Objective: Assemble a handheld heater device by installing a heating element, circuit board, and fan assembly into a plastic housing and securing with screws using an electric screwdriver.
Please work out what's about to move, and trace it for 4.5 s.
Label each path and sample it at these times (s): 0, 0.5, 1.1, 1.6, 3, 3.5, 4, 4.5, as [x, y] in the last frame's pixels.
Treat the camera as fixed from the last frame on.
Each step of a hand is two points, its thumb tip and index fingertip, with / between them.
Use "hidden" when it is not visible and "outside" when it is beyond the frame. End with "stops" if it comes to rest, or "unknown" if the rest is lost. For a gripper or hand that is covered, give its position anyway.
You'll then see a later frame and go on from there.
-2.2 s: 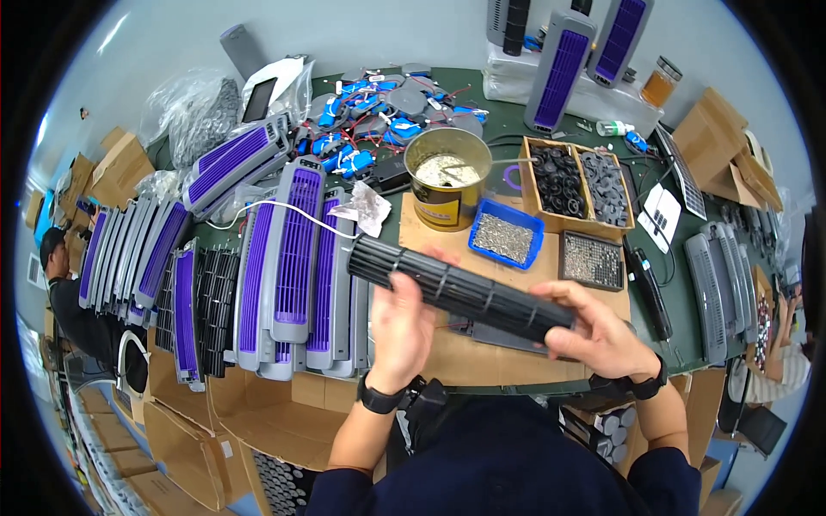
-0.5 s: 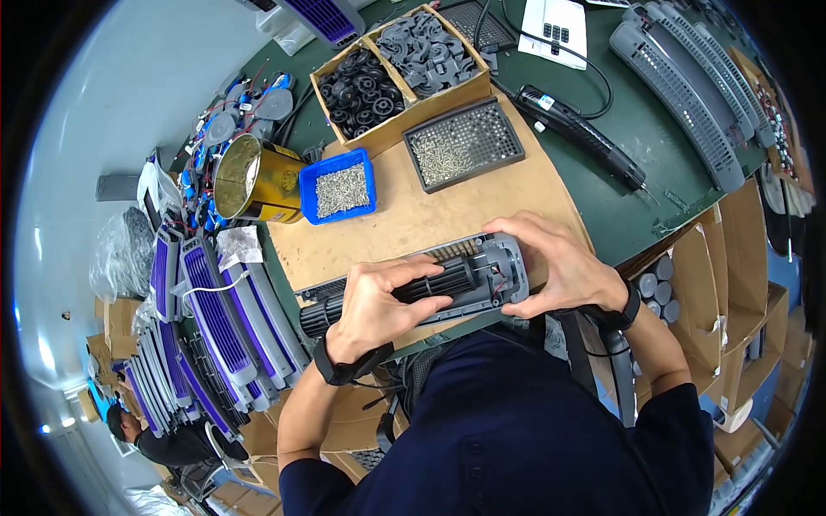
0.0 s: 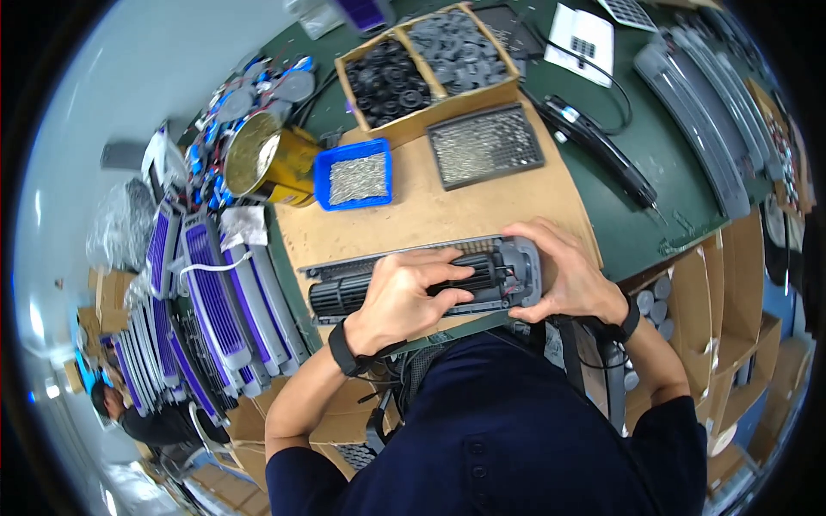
black cylindrical fan rotor: [404, 284] [395, 284] [408, 271] [416, 272] [373, 294] [379, 295] [388, 291] [398, 296]
gray vented plastic housing: [426, 273] [412, 279] [423, 274] [448, 270] [425, 274] [430, 279] [440, 276] [450, 269]
small black round bearing cap: hidden hidden hidden hidden [359, 278] [367, 280] [377, 277] [373, 283]
left hand: [464, 296]/[463, 266] [324, 280]/[312, 283] [336, 264]/[331, 281] [372, 287]/[355, 284] [358, 288]/[354, 270] [369, 292]/[362, 278] [375, 284]/[374, 275] [361, 272]/[364, 275]
right hand: [518, 307]/[508, 229] [520, 255]/[514, 216] [520, 227]/[523, 247] [511, 183]/[505, 173] [446, 282]/[440, 249] [454, 288]/[442, 250] [460, 284]/[449, 250] [486, 72]/[467, 60]

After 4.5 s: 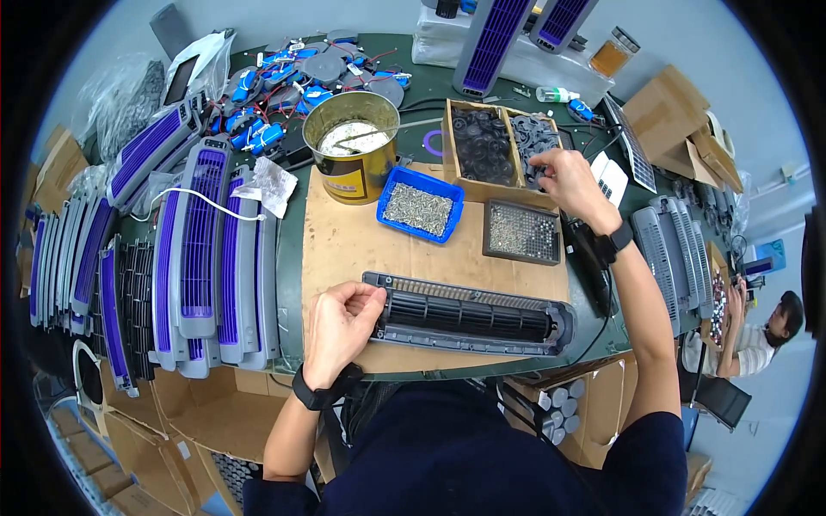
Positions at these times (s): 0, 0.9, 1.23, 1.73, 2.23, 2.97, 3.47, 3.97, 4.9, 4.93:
black cylindrical fan rotor: [467, 319] [467, 319] [441, 314] [443, 317] [453, 318] [467, 320] stops
gray vented plastic housing: [467, 317] [471, 329] [445, 319] [449, 323] [447, 325] [458, 325] stops
small gray retaining bracket: [537, 172] [427, 277] [358, 294] [382, 303] [380, 304] [373, 308] stops
left hand: [379, 292]/[373, 297] [427, 284]/[426, 261] [365, 301]/[362, 285] [383, 305]/[379, 295] [385, 296]/[376, 264] [405, 206]/[400, 209] [404, 205]/[399, 206] [365, 275]/[363, 273] [377, 308]/[367, 309] [378, 310]/[367, 309]
right hand: [544, 179]/[535, 163] [452, 269]/[444, 255] [472, 355]/[436, 268] [476, 351]/[436, 273] unknown

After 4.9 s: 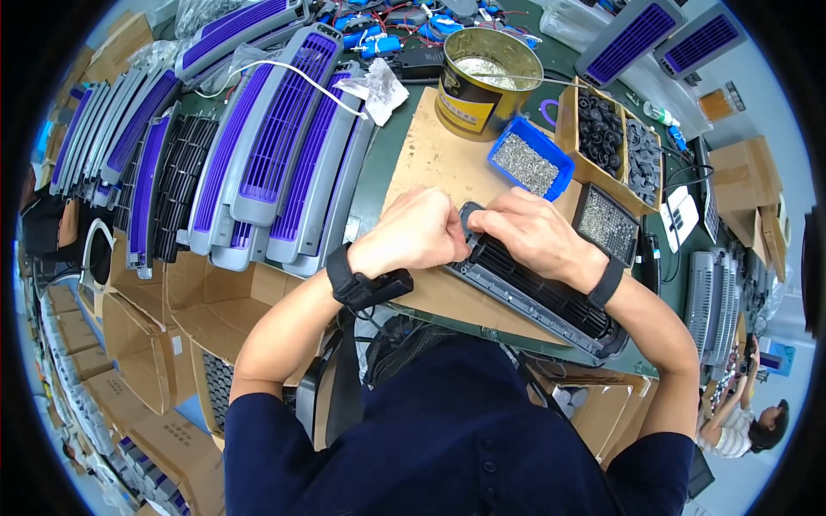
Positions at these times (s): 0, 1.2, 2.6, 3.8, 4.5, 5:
black corded electric screwdriver: [650, 263] [734, 292] [596, 207] hidden [610, 216] [565, 191]
left hand: [463, 249]/[450, 245] [485, 254]/[477, 211] [490, 262]/[480, 212] [496, 268]/[494, 256] [490, 261]/[480, 213] [493, 263]/[481, 218]
right hand: [494, 237]/[478, 220] [783, 314]/[771, 240] [689, 263]/[611, 148] unknown

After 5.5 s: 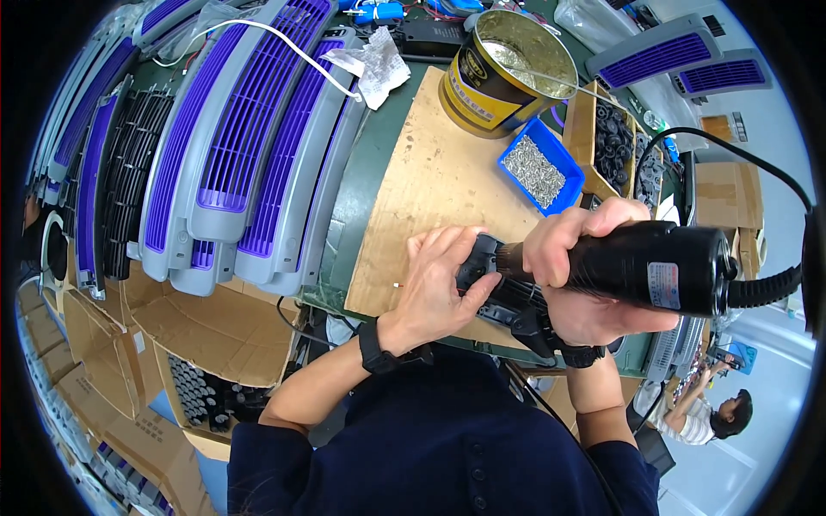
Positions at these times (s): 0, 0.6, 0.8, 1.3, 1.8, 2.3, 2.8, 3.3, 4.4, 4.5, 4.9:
gray vented plastic housing: [527, 303] [529, 310] [522, 308] [505, 277] [551, 306] [598, 336] stops
black corded electric screwdriver: [617, 264] [620, 305] [616, 316] [600, 371] [730, 307] [639, 275] [641, 290] stops
gray end cap with blue battery and wires: hidden hidden hidden hidden hidden hidden hidden outside [568, 294] [570, 295] [570, 301]
left hand: [493, 281]/[485, 229] [495, 338]/[508, 237] [493, 334]/[504, 266] [490, 322]/[500, 272] [482, 307]/[496, 267] outside outside outside [575, 304]/[563, 251] [575, 311]/[566, 247] [571, 330]/[581, 252]
right hand: [681, 346]/[595, 213] [687, 384]/[641, 258] [673, 398]/[620, 272] [569, 386]/[559, 335] [752, 309]/[743, 263] [631, 290]/[654, 263] [630, 314]/[646, 294] [643, 312]/[656, 303] [564, 362]/[568, 359] [568, 363]/[578, 357] [575, 334]/[591, 333]

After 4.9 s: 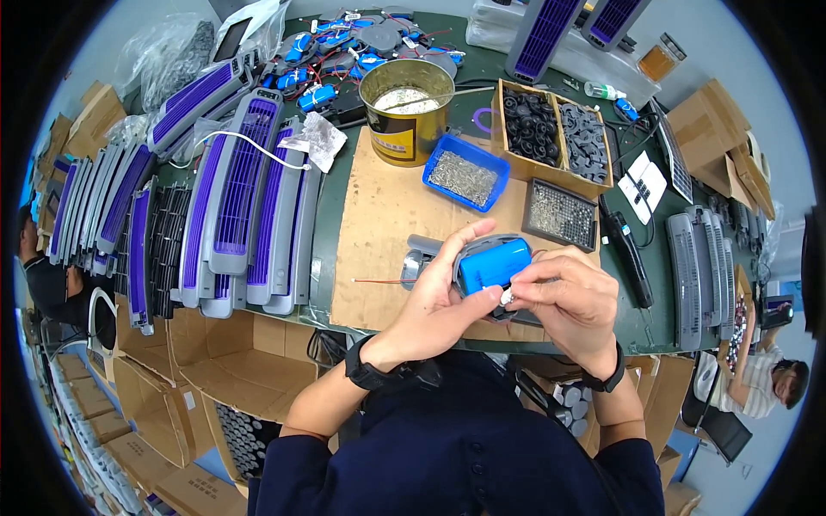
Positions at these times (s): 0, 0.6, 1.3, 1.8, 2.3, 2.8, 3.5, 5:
black cylindrical fan rotor: [515, 290] [515, 290] [515, 290] [515, 290] [515, 290] [515, 290] hidden [547, 267]
gray vented plastic housing: [516, 306] [516, 306] [516, 306] [419, 283] [462, 301] [485, 296] [478, 300] [522, 276]
gray end cap with blue battery and wires: [492, 267] [474, 254] [270, 218] [345, 244] [402, 252] [431, 253] [434, 251] [462, 221]
left hand: [500, 293]/[493, 222] [490, 280]/[477, 211] [302, 222]/[259, 202] [350, 252]/[345, 228] [422, 266]/[395, 241] [440, 262]/[430, 230] [420, 243]/[436, 222] [493, 303]/[469, 169]
right hand: [517, 299]/[519, 289] [494, 282]/[516, 216] [364, 268]/[353, 245] [449, 298]/[453, 257] [448, 272]/[458, 245] [461, 241]/[467, 251] [458, 268]/[461, 264] [584, 291]/[622, 270]

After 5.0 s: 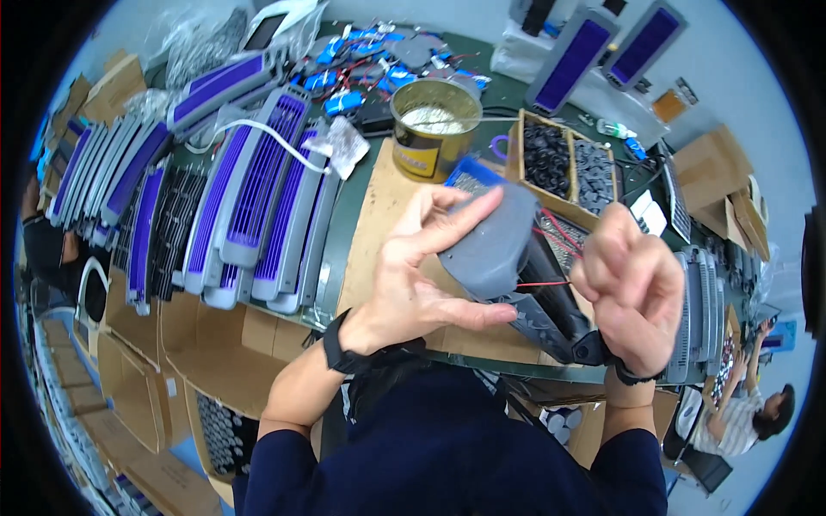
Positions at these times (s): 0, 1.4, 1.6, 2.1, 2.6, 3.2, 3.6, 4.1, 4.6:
gray vented plastic housing: [549, 297] [552, 292] [564, 296] [539, 291] [458, 282] [450, 287] stops
black corded electric screwdriver: hidden hidden hidden [614, 286] [675, 247] [644, 231] [650, 236] [678, 298] [668, 316]
gray end cap with blue battery and wires: [490, 243] [672, 330] [677, 337] [586, 296] [546, 304] stops
left hand: [505, 322]/[500, 196] [627, 361]/[688, 274] [627, 365]/[700, 293] [552, 324]/[616, 260] [516, 330]/[566, 289] [525, 329]/[565, 292] stops
right hand: [596, 315]/[628, 300] [703, 332]/[671, 258] [691, 356]/[676, 255] [613, 297]/[634, 280] [717, 254]/[686, 206] [682, 236]/[643, 195] [691, 252]/[650, 194] [727, 306]/[687, 223] [709, 323]/[658, 254]

